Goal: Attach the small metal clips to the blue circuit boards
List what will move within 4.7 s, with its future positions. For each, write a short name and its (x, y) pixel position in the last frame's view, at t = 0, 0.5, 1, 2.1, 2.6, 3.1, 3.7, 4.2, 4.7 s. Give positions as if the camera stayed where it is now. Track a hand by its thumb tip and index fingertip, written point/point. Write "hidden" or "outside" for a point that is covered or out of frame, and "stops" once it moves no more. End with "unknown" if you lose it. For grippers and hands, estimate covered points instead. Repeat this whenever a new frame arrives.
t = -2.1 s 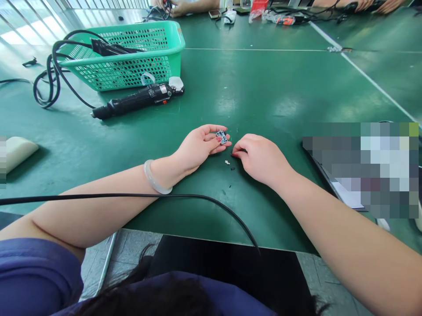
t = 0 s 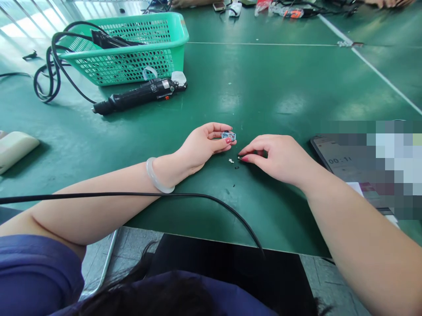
small blue circuit board: (228, 136) (229, 140) (232, 147) (234, 146) (233, 148) (235, 146) (231, 138) stops
tiny white metal piece: (231, 161) (233, 154) (236, 146) hidden hidden hidden hidden hidden hidden
left hand: (231, 141)/(231, 131) (234, 147)/(229, 136) (238, 157)/(236, 143) (241, 156)/(231, 144) (241, 157)/(232, 146) (242, 156)/(235, 142) (234, 145)/(229, 136) stops
right hand: (243, 156)/(240, 158) (239, 154)/(239, 159) (242, 147)/(237, 151) (247, 143)/(246, 149) (249, 147)/(246, 156) (247, 142)/(244, 148) (243, 151)/(242, 150) (246, 153)/(239, 156) (248, 149)/(242, 151)

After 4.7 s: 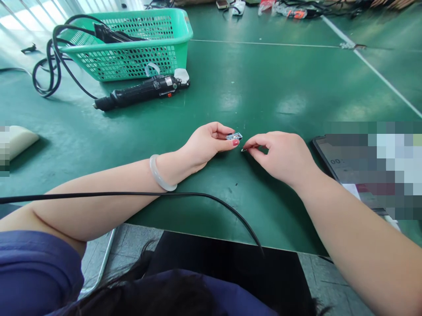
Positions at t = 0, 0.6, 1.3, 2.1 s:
small blue circuit board: (234, 137) (236, 144) (237, 149) (238, 149)
left hand: (240, 144)/(232, 134) (241, 153)/(235, 141) (240, 159)/(238, 146) (240, 158)/(237, 145)

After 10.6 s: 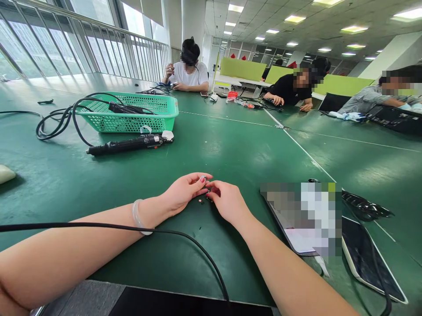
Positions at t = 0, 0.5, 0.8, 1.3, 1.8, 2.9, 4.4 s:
left hand: (208, 179)/(211, 178) (202, 177)/(208, 175) (210, 187)/(212, 179) (209, 185)/(212, 179) (204, 183)/(210, 174) (209, 191)/(214, 182) (208, 185)/(213, 178)
right hand: (208, 193)/(203, 189) (212, 183)/(209, 180) (208, 181)/(207, 180) (210, 185)/(204, 183) (211, 184)/(208, 186) stops

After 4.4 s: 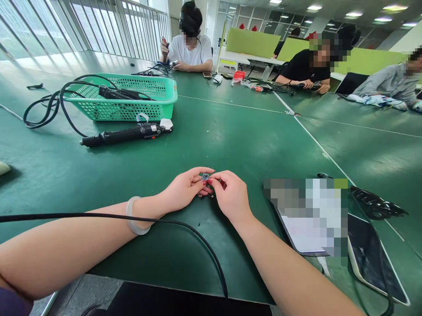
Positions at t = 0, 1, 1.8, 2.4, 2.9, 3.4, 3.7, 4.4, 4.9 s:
small blue circuit board: (205, 177) (206, 179) (205, 179) (198, 172) stops
black smartphone with timer display: (297, 219) (297, 219) (297, 219) (297, 219) (297, 219) (297, 219) (297, 219) (297, 219) (287, 213)
left hand: (208, 181)/(213, 173) (210, 183)/(210, 176) (210, 184)/(211, 175) (205, 173)/(203, 172) (197, 173)/(202, 168) (198, 172)/(202, 169) stops
right hand: (211, 178)/(208, 183) (213, 177)/(208, 181) (211, 178)/(208, 182) (217, 173)/(212, 177) (261, 242)/(259, 238) (315, 263)/(324, 268) (315, 261)/(324, 265) unknown

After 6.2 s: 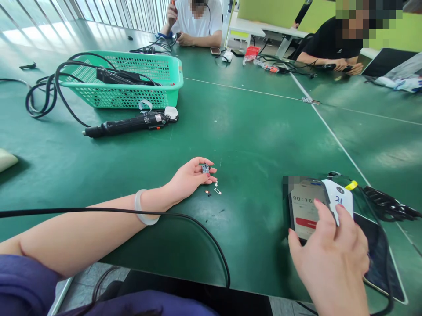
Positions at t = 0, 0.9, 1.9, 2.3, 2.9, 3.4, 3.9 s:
small blue circuit board: (206, 169) (206, 169) (206, 169) (208, 171) (211, 175) stops
black smartphone with timer display: (309, 211) (312, 198) (310, 193) stops
left hand: (210, 174)/(212, 166) (210, 172)/(212, 167) (210, 173)/(212, 167) (214, 176)/(215, 167) (217, 180)/(217, 168) (214, 180)/(221, 171) (210, 181)/(222, 170)
right hand: (293, 224)/(317, 201) (299, 213)/(346, 188) (284, 198)/(321, 170) (215, 173)/(214, 170) (214, 173)/(212, 177) (218, 172)/(215, 177) (218, 174)/(215, 179)

